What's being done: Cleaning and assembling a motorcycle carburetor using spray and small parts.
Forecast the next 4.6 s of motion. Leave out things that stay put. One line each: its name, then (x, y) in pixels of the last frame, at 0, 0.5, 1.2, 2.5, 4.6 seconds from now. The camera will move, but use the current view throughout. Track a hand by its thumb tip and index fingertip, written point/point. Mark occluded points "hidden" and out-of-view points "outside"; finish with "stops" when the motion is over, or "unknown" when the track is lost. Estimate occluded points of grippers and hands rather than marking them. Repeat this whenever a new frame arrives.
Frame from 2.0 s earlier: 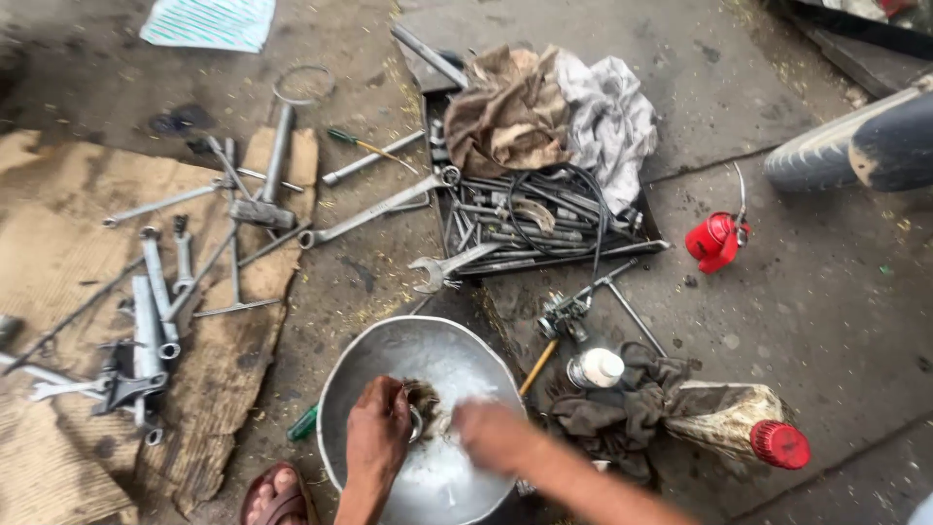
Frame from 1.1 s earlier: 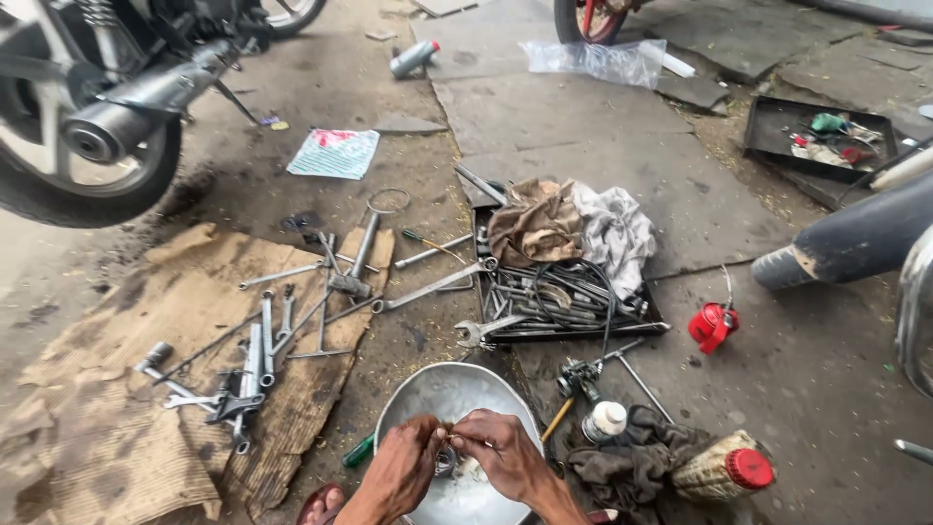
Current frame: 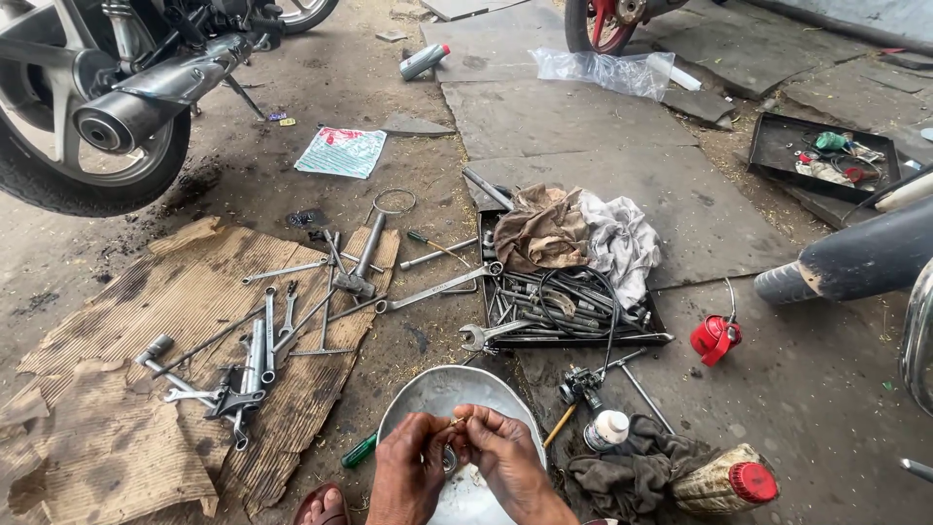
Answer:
white plastic bottle with blue label: (606, 430) (606, 430) (606, 430) (503, 413) (594, 426)
left hand: (449, 434)/(446, 430) (455, 434)/(454, 430) (445, 424)/(448, 455) (464, 458)/(457, 457) (439, 462)/(435, 444)
right hand: (469, 425)/(457, 421) (472, 429)/(463, 421) (470, 434)/(460, 428) (497, 430)/(500, 411) (586, 414)/(594, 415)

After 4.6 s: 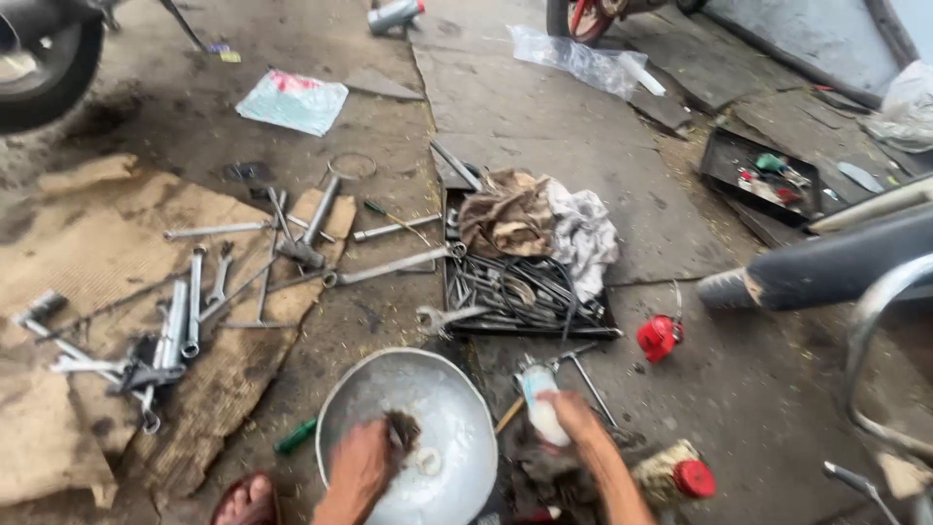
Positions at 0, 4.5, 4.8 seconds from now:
left hand: (386, 441)/(383, 422) (361, 495)/(378, 471) (329, 510)/(342, 485)
right hand: (537, 393)/(542, 393) (522, 374)/(537, 361) (529, 375)/(543, 361)

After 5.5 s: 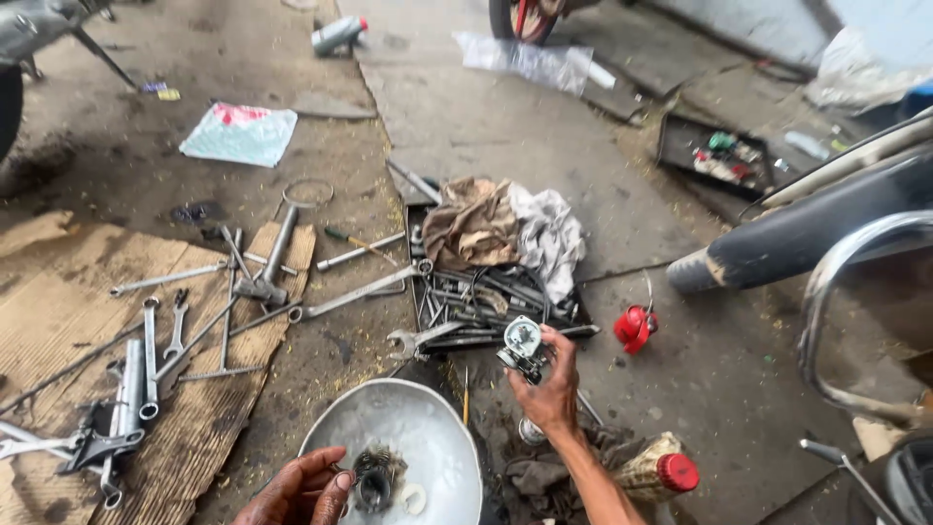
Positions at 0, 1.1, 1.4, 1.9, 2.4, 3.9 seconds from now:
metal carburetor body: (523, 350) (391, 460) (386, 469) (391, 462) (373, 470) (195, 463)
yellow-handled screwdriver: (466, 401) (466, 401) (466, 401) (466, 401) (466, 401) (380, 499)
left hand: (344, 470)/(333, 454) (368, 454)/(364, 431) (378, 451)/(368, 435) (364, 432)/(346, 417) (299, 415)/(368, 439) (105, 482)/(197, 415)
right hand: (505, 371)/(541, 335) (386, 497)/(420, 454) (375, 505)/(411, 461) (382, 499)/(418, 450) (388, 505)/(417, 430) (445, 497)/(426, 482)

